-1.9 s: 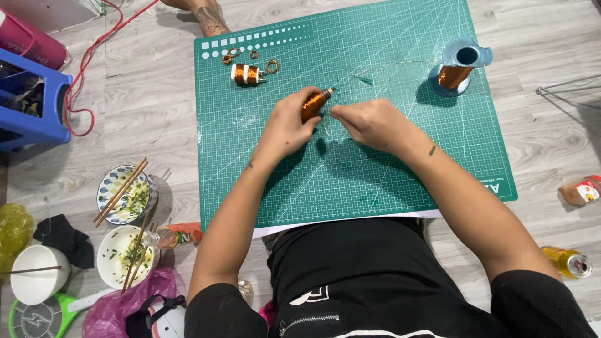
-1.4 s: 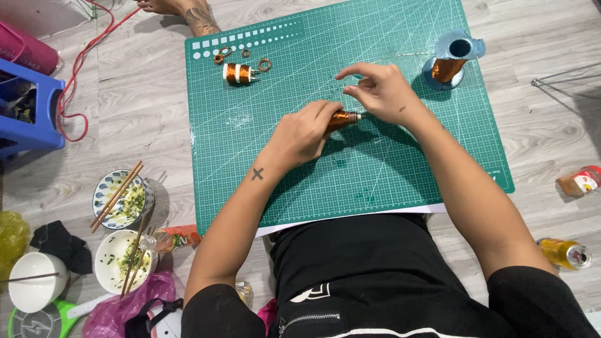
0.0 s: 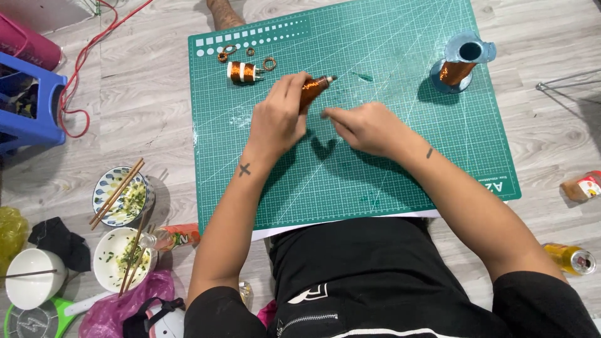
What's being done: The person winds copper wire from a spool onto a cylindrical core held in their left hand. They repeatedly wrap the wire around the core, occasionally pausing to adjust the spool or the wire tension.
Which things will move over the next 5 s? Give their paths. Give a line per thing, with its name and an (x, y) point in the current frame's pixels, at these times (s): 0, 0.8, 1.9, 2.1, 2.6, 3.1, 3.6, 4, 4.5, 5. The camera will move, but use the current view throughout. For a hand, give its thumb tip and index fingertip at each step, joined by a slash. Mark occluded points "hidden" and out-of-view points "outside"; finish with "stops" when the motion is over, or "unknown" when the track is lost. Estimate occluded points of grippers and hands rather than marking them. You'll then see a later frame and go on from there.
tapered core wound with copper wire: (310, 91) (321, 99) (315, 92) (302, 84) (339, 127) (312, 98) (326, 113) (308, 94) (335, 122) (306, 93)
blue spool of copper wire: (458, 68) (458, 68) (458, 68) (458, 68) (458, 68) (432, 77) (435, 80) (421, 85) (418, 86) (387, 90)
left hand: (305, 99)/(308, 75) (320, 103)/(322, 79) (327, 101)/(322, 72) (305, 95)/(302, 67) (333, 129)/(346, 111) (305, 108)/(312, 84) (328, 122)/(334, 96) (311, 111)/(305, 82) (330, 131)/(342, 106) (306, 108)/(304, 79)
right hand: (337, 119)/(327, 114) (355, 95)/(349, 90) (358, 104)/(342, 95) (333, 121)/(327, 124) (363, 80)/(351, 82) (340, 107)/(332, 107) (353, 92)/(344, 93) (338, 116)/(338, 118) (354, 89)/(348, 92) (336, 113)/(333, 111)

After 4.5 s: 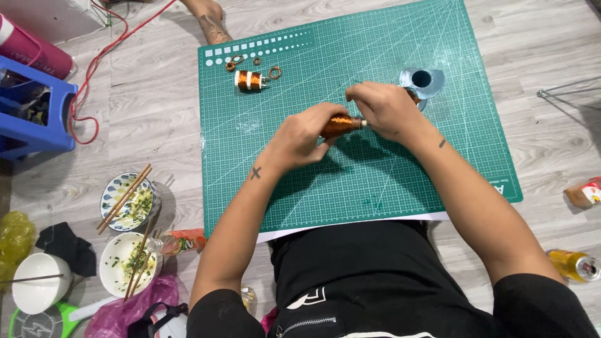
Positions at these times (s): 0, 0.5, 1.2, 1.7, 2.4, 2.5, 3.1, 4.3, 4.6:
tapered core wound with copper wire: (337, 126) (309, 98) (331, 124) (299, 94) (250, 74) (246, 73) (223, 67) (129, 90) (141, 79)
blue spool of copper wire: (417, 89) (387, 93) (367, 92) (362, 94) (359, 85) (357, 85) (353, 100) (384, 80) (385, 80)
left hand: (333, 134)/(344, 110) (310, 113)/(308, 85) (333, 140)/(340, 104) (319, 108)/(306, 73) (268, 77)/(258, 59) (266, 75)/(256, 61) (241, 66)/(234, 59) (135, 77)/(127, 82) (154, 67)/(139, 66)
right hand: (356, 94)/(350, 97) (339, 117)/(336, 115) (355, 94)/(352, 88) (359, 89)/(352, 81) (358, 90)/(359, 90) (354, 89)/(356, 87) (356, 120)/(350, 85) (367, 100)/(372, 72) (366, 95)/(374, 48)

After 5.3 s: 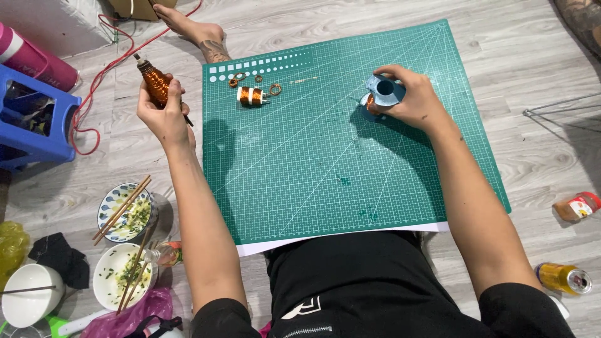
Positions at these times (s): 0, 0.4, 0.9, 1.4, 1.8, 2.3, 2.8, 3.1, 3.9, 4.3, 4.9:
tapered core wound with copper wire: (159, 86) (182, 80) (304, 112) (302, 113) (335, 153) (307, 129) (319, 145) (332, 163) (331, 155) (326, 142) (319, 134)
left hand: (172, 79)/(155, 71) (205, 79)/(184, 59) (322, 131)/(317, 91) (304, 127)/(303, 98) (319, 158)/(335, 132) (320, 143)/(316, 109) (310, 153)/(320, 126) (322, 171)/(342, 134) (318, 163)/(329, 130) (327, 155)/(338, 121) (305, 143)/(314, 116)
right hand: (368, 108)/(374, 73) (367, 110)/(375, 53) (324, 118)/(307, 87) (329, 140)/(324, 140) (345, 110)/(340, 118) (334, 146)/(321, 144) (347, 139)/(335, 137) (348, 124)/(341, 131) (342, 118)/(338, 124) (344, 121)/(338, 122) (336, 122)/(332, 123)

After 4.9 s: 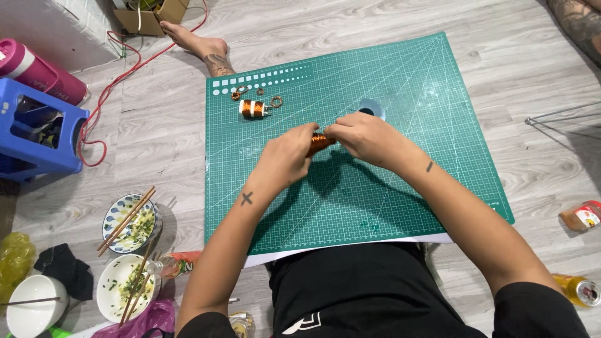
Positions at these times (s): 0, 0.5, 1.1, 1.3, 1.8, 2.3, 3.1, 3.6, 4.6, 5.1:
tapered core wound with copper wire: (318, 144) (324, 163) (293, 122) (287, 118) (275, 108) (242, 101) (223, 93) (217, 87) (141, 37) (117, 41)
blue spool of copper wire: (368, 113) (357, 115) (350, 127) (348, 131) (365, 136) (357, 138) (373, 149) (379, 171) (382, 180) (379, 159)
left hand: (304, 153)/(314, 126) (317, 173)/(333, 140) (311, 129)/(305, 105) (305, 127)/(300, 106) (290, 115)/(289, 101) (256, 103)/(254, 95) (236, 95)/(234, 89) (233, 91)/(230, 84) (156, 41)/(150, 37) (134, 42)/(131, 38)
right hand: (334, 132)/(331, 133) (338, 129)/(330, 133) (330, 130)/(334, 126) (339, 123)/(337, 114) (362, 144)/(354, 118) (371, 149)/(372, 137) (395, 165)/(393, 145) (377, 170)/(388, 167) (375, 191)/(406, 183) (381, 173)/(393, 165)

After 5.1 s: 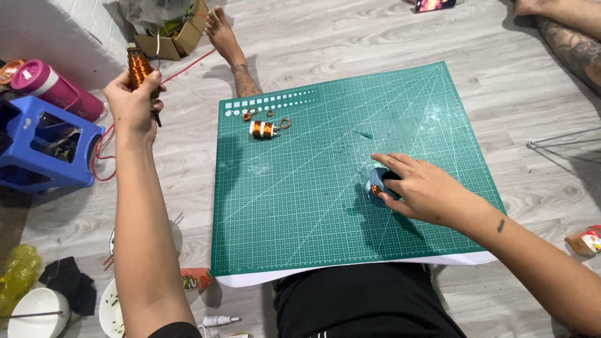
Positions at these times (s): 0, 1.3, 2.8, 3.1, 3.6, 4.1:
tapered core wound with copper wire: (141, 73) (105, 91) (313, 169) (338, 195) (323, 168) (321, 165)
blue spool of copper wire: (381, 186) (412, 164) stops
left hand: (156, 74)/(153, 70) (124, 90)/(118, 83) (304, 178)/(306, 152) (331, 195)/(334, 179) (311, 166)/(316, 154) (317, 166)/(314, 155)
right hand: (384, 199)/(395, 191) (427, 186)/(428, 154) (341, 206)/(329, 205) (349, 158)/(345, 161) (343, 202)/(327, 196) (347, 190)/(335, 187)

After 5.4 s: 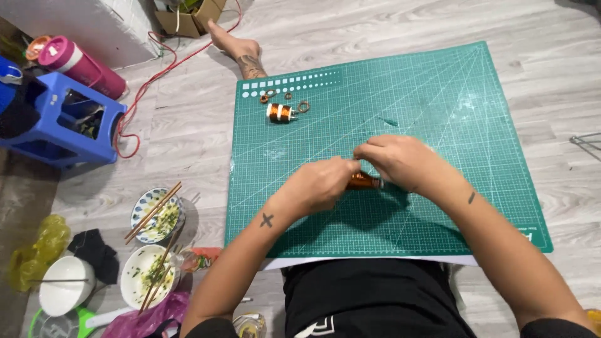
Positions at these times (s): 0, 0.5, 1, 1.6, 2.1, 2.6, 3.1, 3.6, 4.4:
tapered core wound with copper wire: (358, 180) (329, 150) (311, 126) (304, 111) (291, 102) (286, 83) (277, 73) (243, 62) (222, 78)
blue spool of copper wire: hidden hidden hidden (400, 147) (408, 161) (406, 169) (401, 194) (415, 198) (404, 193)
left hand: (343, 175)/(354, 161) (341, 162)/(339, 135) (327, 137)/(321, 118) (320, 119)/(316, 103) (305, 107)/(303, 99) (300, 88)/(296, 81) (291, 78)/(285, 74) (256, 65)/(251, 68) (235, 80)/(232, 82)
right hand: (365, 153)/(360, 153) (377, 149)/(380, 151) (387, 156)/(380, 136) (392, 158)/(389, 120) (396, 170)/(401, 123) (392, 185)/(395, 158) (402, 217)/(394, 188) (405, 213)/(395, 197) (411, 213)/(389, 173)

